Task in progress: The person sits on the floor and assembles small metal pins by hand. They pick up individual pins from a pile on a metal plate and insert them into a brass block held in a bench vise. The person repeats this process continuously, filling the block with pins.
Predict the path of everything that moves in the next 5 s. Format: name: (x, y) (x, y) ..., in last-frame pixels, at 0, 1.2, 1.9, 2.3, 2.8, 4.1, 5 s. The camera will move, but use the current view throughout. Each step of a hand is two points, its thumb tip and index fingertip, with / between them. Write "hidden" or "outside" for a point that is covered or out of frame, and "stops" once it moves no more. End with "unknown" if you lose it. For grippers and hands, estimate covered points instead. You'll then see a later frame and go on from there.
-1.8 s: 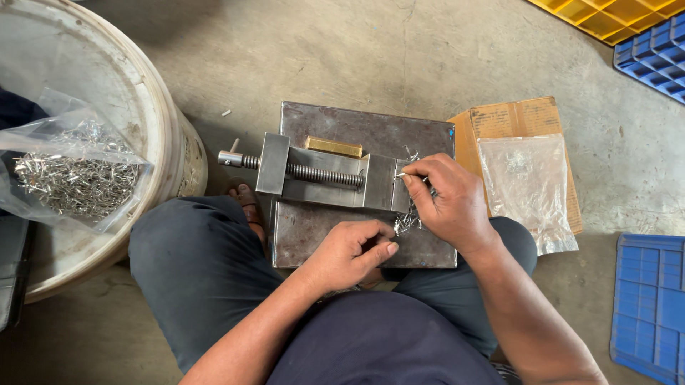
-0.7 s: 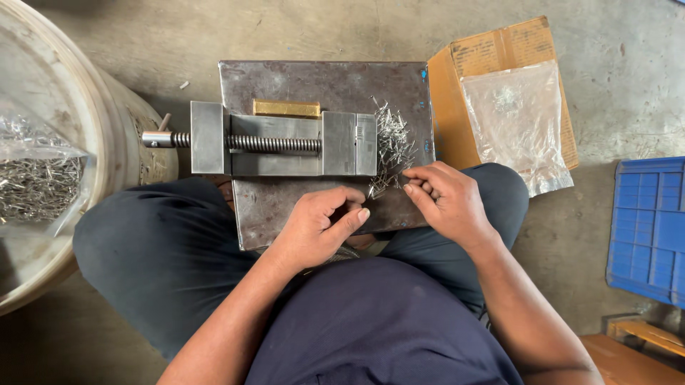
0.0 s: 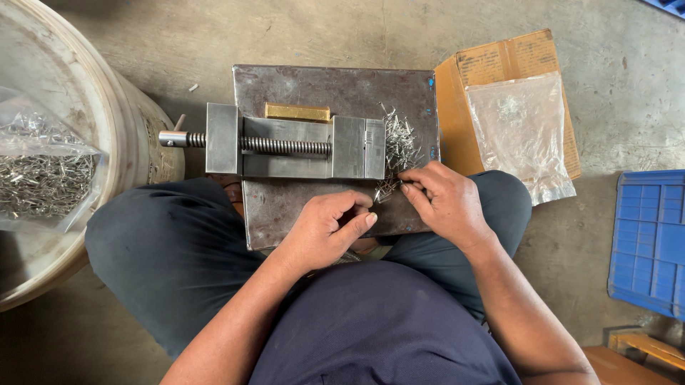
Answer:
small metal pin: hidden (400, 192) (379, 202) (376, 201) (387, 191) hidden hidden
left hand: (374, 218)/(371, 208) (374, 217)/(371, 206) (379, 220)/(380, 189) (376, 216)/(378, 191) (373, 217)/(372, 189) (361, 199)/(357, 186) (368, 208)/(364, 193)
right hand: (404, 186)/(404, 175) (404, 192)/(407, 190) (387, 201)/(390, 202) (385, 206)/(384, 203) (393, 195)/(395, 189) (403, 168)/(405, 160) (405, 204)/(407, 198)

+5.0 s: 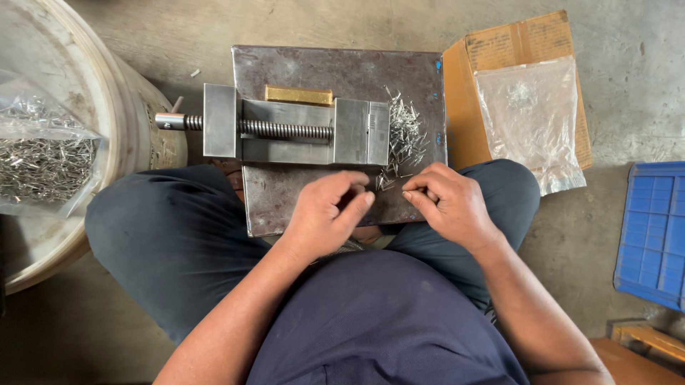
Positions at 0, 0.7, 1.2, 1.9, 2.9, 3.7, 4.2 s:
small metal pin: (404, 191) (381, 199) (377, 205) (379, 118) hidden hidden hidden
left hand: (369, 197)/(366, 182) (380, 227)/(378, 208) (377, 214)/(365, 212) (369, 203)/(367, 194) (352, 181)/(348, 180) (369, 199)/(364, 188) (372, 211)/(364, 209)
right hand: (408, 194)/(410, 188) (390, 200)/(392, 193) (385, 209)/(385, 200) (385, 118)/(388, 111) (373, 202)/(367, 189) (379, 190)/(380, 185) (383, 204)/(384, 197)

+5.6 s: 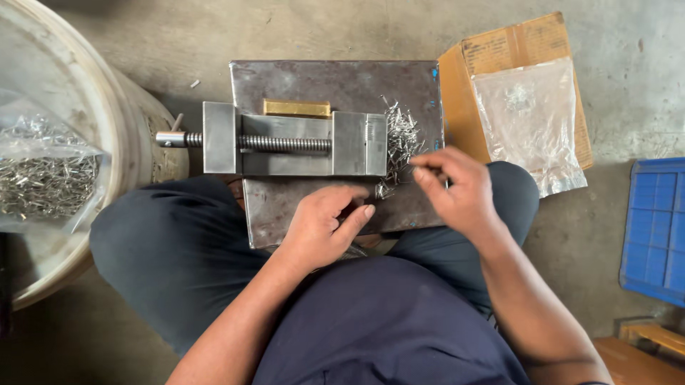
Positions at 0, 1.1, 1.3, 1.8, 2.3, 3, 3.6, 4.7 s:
small metal pin: hidden (391, 213) (394, 219) (378, 149) (362, 139) hidden hidden hidden
small metal pin: hidden hidden hidden hidden hidden hidden (402, 193) (381, 171)
left hand: (368, 211)/(364, 194) (390, 224)/(390, 207) (392, 226)/(387, 221) (377, 219)/(375, 212) (374, 222)/(373, 210) (369, 203)/(365, 197) (375, 211)/(368, 199) (370, 218)/(366, 208)
right hand: (417, 169)/(416, 158) (399, 215)/(399, 214) (400, 219)/(399, 214) (392, 150)/(394, 145) (373, 141)/(374, 135) (389, 209)/(389, 191) (409, 197)/(411, 190) (391, 171)/(393, 165)

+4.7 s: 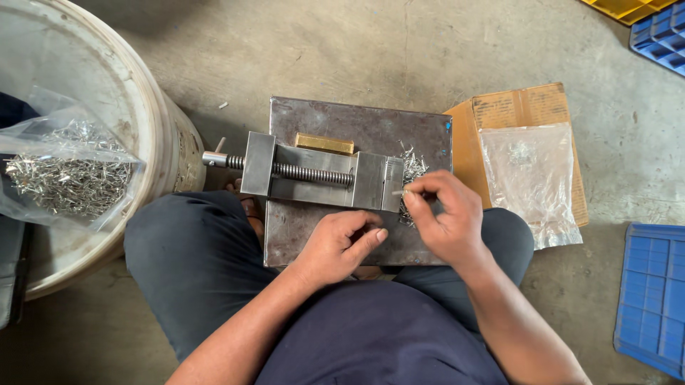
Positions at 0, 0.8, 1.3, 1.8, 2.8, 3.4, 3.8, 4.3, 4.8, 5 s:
small metal pin: (399, 192) (391, 175) (390, 174) hidden hidden hidden hidden hidden hidden hidden
small metal pin: hidden hidden hidden hidden (414, 236) (393, 229) (389, 179) hidden hidden hidden
left hand: (383, 235)/(379, 226) (385, 239)/(380, 227) (384, 241)/(379, 229) (385, 237)/(381, 225) (390, 240)/(391, 212) (388, 247)/(384, 235) (383, 244)/(379, 230) (384, 243)/(381, 227) (383, 236)/(380, 221) (385, 236)/(381, 222)
right hand: (408, 194)/(411, 188) (396, 176)/(400, 173) (395, 175)/(400, 172) (400, 177)/(397, 168) (417, 240)/(418, 240) (399, 230)/(401, 224) (395, 180)/(397, 174) (403, 186)/(404, 173) (420, 219)/(421, 209) (414, 217)/(422, 208)

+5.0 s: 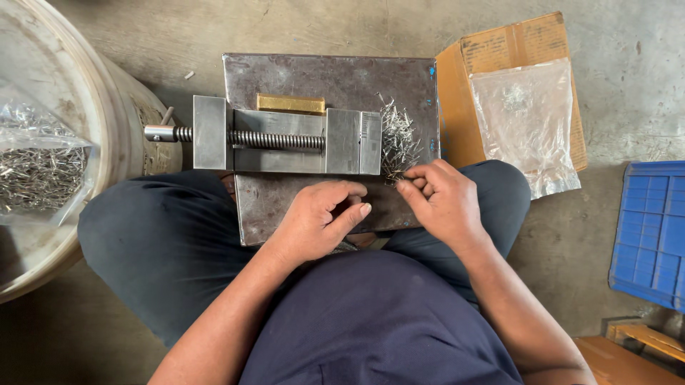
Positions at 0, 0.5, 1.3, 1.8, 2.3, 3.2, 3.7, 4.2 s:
small metal pin: hidden (396, 186) (393, 191) (374, 204) (373, 200) (360, 143) hidden hidden
left hand: (367, 210)/(363, 194) (366, 209)/(362, 193) (371, 214)/(366, 194) (373, 212)/(358, 216) (369, 216)/(365, 201) (368, 220)/(366, 204) (367, 215)/(365, 201) (368, 212)/(364, 198)
right hand: (400, 184)/(408, 174) (406, 188)/(408, 181) (398, 194)/(402, 190) (382, 204)/(388, 199) (385, 197)/(388, 191) (371, 144)/(373, 138) (402, 176)/(403, 165) (383, 182)/(392, 186)

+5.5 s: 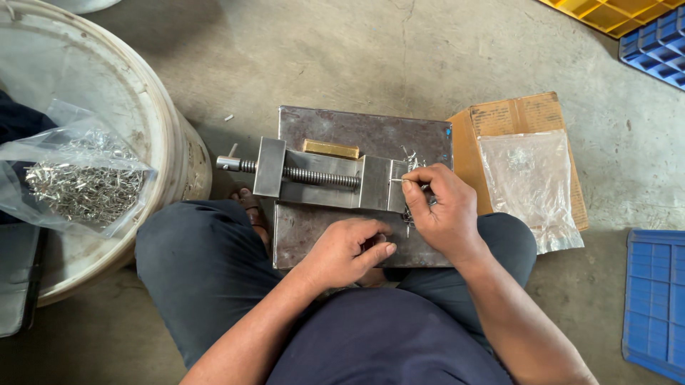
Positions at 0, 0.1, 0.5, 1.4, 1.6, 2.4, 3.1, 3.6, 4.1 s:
small metal pin: hidden hidden hidden hidden hidden (416, 226) (410, 234) (394, 237) (385, 194)
left hand: (392, 250)/(389, 233) (392, 250)/(389, 234) (392, 250)/(389, 235) (392, 249)/(389, 234) (389, 245)/(385, 229) (392, 244)/(388, 229) (396, 249)/(395, 227) (392, 245)/(376, 245) (390, 247)/(387, 232)
right hand: (406, 183)/(409, 179) (403, 180)/(406, 178) (402, 180)/(405, 179) (408, 185)/(408, 176) (428, 199)/(429, 191) (421, 229)/(423, 227) (419, 235)/(415, 233) (401, 239)/(403, 233) (394, 193)/(396, 187)

